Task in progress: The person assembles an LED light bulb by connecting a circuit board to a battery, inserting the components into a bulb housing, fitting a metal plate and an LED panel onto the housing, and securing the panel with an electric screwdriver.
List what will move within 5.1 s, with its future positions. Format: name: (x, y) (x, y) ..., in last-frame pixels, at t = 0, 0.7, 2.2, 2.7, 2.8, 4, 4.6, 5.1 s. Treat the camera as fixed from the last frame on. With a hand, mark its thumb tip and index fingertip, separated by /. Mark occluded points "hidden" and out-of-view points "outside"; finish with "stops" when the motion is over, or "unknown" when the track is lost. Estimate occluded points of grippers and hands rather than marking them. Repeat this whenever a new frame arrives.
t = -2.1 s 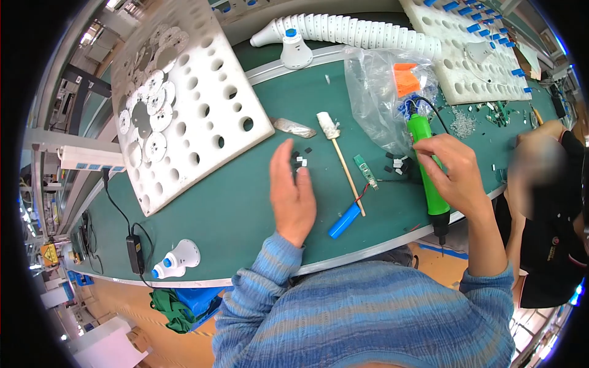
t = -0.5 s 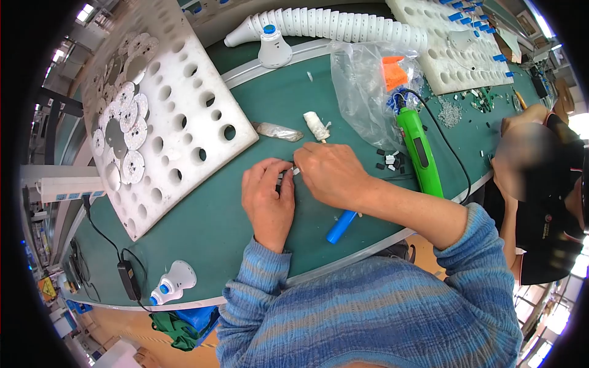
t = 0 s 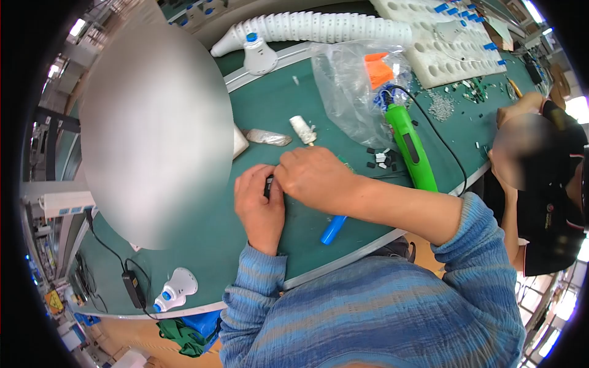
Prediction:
white plastic bulb housing: hidden hidden hidden hidden hidden (403, 36) (431, 19) (298, 169)
left hand: (276, 180)/(273, 171) (274, 178)/(271, 167) (277, 187)/(275, 171) (286, 182)/(282, 180) (280, 180)/(276, 183) (269, 180)/(271, 178) (267, 181)/(267, 176) (310, 192)/(265, 146)
right hand: (294, 180)/(292, 174) (301, 176)/(301, 172) (384, 210)/(387, 205) (477, 247)/(475, 248) (476, 237)/(475, 237) (412, 43)/(411, 44) (433, 36)/(440, 37) (380, 152)/(375, 130)

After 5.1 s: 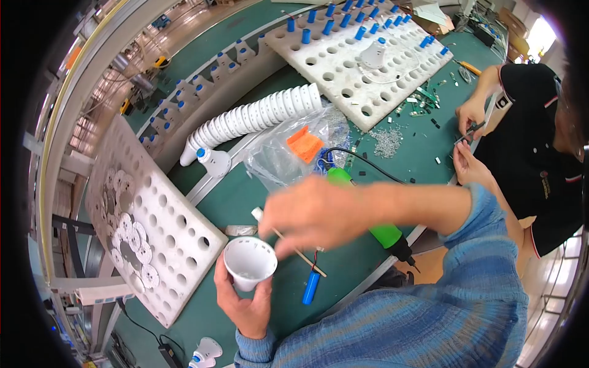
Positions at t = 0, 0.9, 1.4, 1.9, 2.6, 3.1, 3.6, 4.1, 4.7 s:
white plastic bulb housing: (248, 263) (245, 299) (240, 297) (247, 300) stops
blue cylindrical battery with wire lead: hidden hidden (304, 61) (343, 251) (328, 273) (381, 256) (440, 226) (435, 224) (430, 221)
left hand: (265, 274)/(222, 253) (258, 307)/(226, 293) (253, 303)/(220, 294) (260, 310)/(225, 302) (323, 283)/(313, 253) (376, 264)/(367, 232) (364, 161)/(359, 157) (352, 162)/(346, 160) (349, 149)/(346, 154)
right hand: (283, 248)/(275, 233) (321, 33)/(323, 20) (294, 39)/(300, 37) (344, 248)/(336, 234) (329, 238)/(312, 245) (384, 222)/(369, 222) (427, 212)/(428, 204) (419, 205)/(421, 204) (421, 193)/(420, 195)

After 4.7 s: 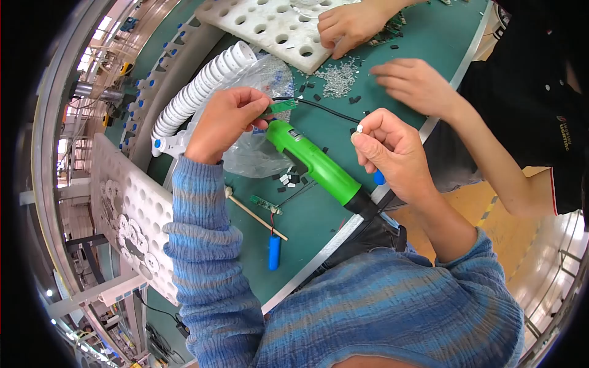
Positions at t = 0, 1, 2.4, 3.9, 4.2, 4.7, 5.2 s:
blue cylindrical battery with wire lead: (377, 175) (263, 271) hidden hidden hidden hidden (311, 257)
narrow green circuit board: (282, 107) (225, 270) (243, 234) (246, 254) (247, 253) (229, 255) (238, 249)
left hand: (267, 102)/(271, 107) (213, 276)/(224, 255) (242, 250)/(250, 227) (235, 251)/(249, 245) (237, 251)/(249, 244) (220, 252)/(228, 248) (231, 249)/(235, 243)
right hand: (355, 138)/(360, 140) (238, 273)/(240, 267) (249, 245)/(247, 243) (245, 249)/(250, 249) (246, 250)/(254, 253) (255, 246)/(260, 243) (282, 231)/(285, 235)

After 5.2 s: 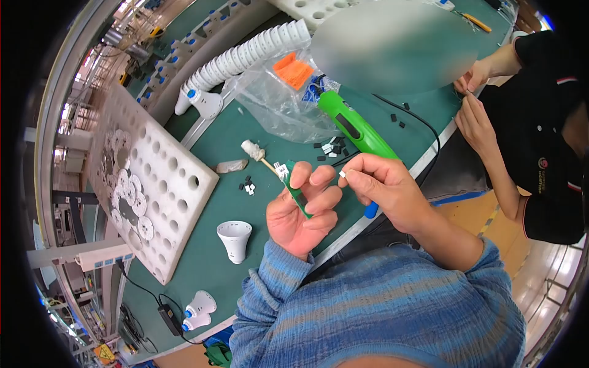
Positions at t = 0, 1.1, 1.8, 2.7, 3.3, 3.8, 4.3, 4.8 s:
blue cylindrical battery with wire lead: (372, 208) hidden (360, 195) (375, 192) (369, 196) (363, 199) (360, 199) (338, 189)
narrow green circuit board: (294, 191) (332, 160) (288, 177) (326, 188) (327, 196) (329, 199) (327, 197) (315, 190)
left hand: (286, 189)/(291, 185) (337, 165)/(329, 154) (281, 178)/(287, 172) (318, 176)/(324, 170) (320, 182)/(322, 181) (321, 187)/(323, 188) (322, 185)/(322, 187) (309, 180)/(312, 178)
right hand: (348, 176)/(345, 185) (402, 146)/(387, 146) (343, 168)/(342, 167) (344, 178)/(345, 177) (342, 187)/(343, 184) (339, 191)/(340, 185) (335, 187)/(338, 183) (323, 172)/(319, 161)

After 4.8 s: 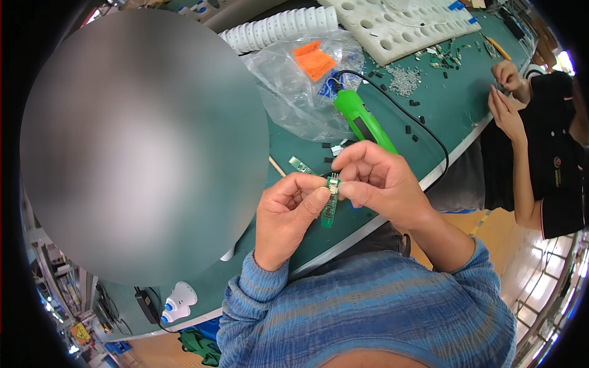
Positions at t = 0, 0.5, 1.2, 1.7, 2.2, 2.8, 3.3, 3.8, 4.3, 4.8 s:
white plastic bulb housing: (228, 253) (218, 252) (207, 251) (224, 219) (262, 202) (268, 196) (270, 193) (270, 192) (271, 194) (262, 203)
blue cylindrical battery with wire lead: (356, 205) (334, 219) (300, 239) (290, 202) hidden hidden hidden hidden hidden hidden
narrow green circuit board: (330, 202) (315, 211) (301, 227) (283, 191) hidden hidden hidden hidden hidden hidden
left hand: (325, 191)/(327, 187) (311, 233)/(307, 206) (241, 251)/(196, 231) (259, 233)/(223, 194) (289, 217)/(257, 193) (294, 215)/(264, 191) (295, 214)/(266, 192) (295, 214)/(266, 192) (295, 215)/(268, 195) (286, 223)/(261, 202)
right hand: (343, 186)/(338, 171) (324, 205)/(323, 183) (313, 224)/(316, 207) (302, 191)/(307, 168) (308, 187)/(300, 175) (306, 185)/(299, 178) (306, 183)/(300, 177) (309, 184)/(301, 177) (305, 184)/(301, 177) (303, 190)/(294, 185)

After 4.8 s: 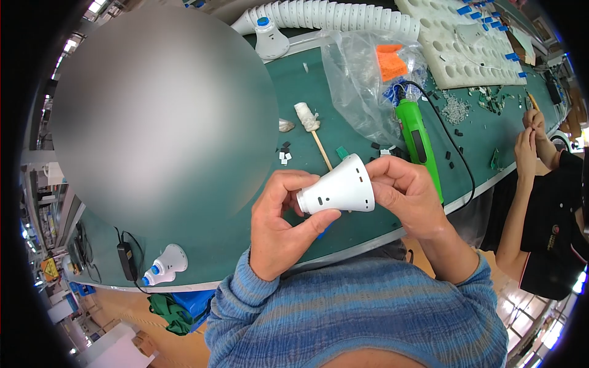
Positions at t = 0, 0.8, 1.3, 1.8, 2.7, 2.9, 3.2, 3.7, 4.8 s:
white plastic bulb housing: (339, 188) (331, 195) (336, 188) (340, 182) (340, 173) (333, 172) (319, 177) (304, 185) (298, 196)
blue cylindrical battery with wire lead: hidden (372, 214) hidden hidden (380, 179) (376, 180) (370, 180) (359, 180) (306, 190)
narrow green circuit board: hidden (369, 184) hidden hidden hidden hidden hidden (294, 209) (294, 212)
left hand: (336, 213)/(316, 185) (330, 221)/(304, 189) (332, 216)/(308, 185) (337, 210)/(313, 180) (298, 205)/(281, 171) (290, 198)/(292, 170) (278, 186)/(293, 170) (253, 192)/(270, 169) (252, 195)/(259, 172)
right hand: (371, 185)/(357, 177) (381, 183)/(371, 176) (369, 184)/(355, 173) (373, 178)/(357, 171) (362, 186)/(369, 146) (354, 192)/(359, 155) (333, 212)/(333, 176) (361, 195)/(364, 158) (337, 210)/(337, 198)

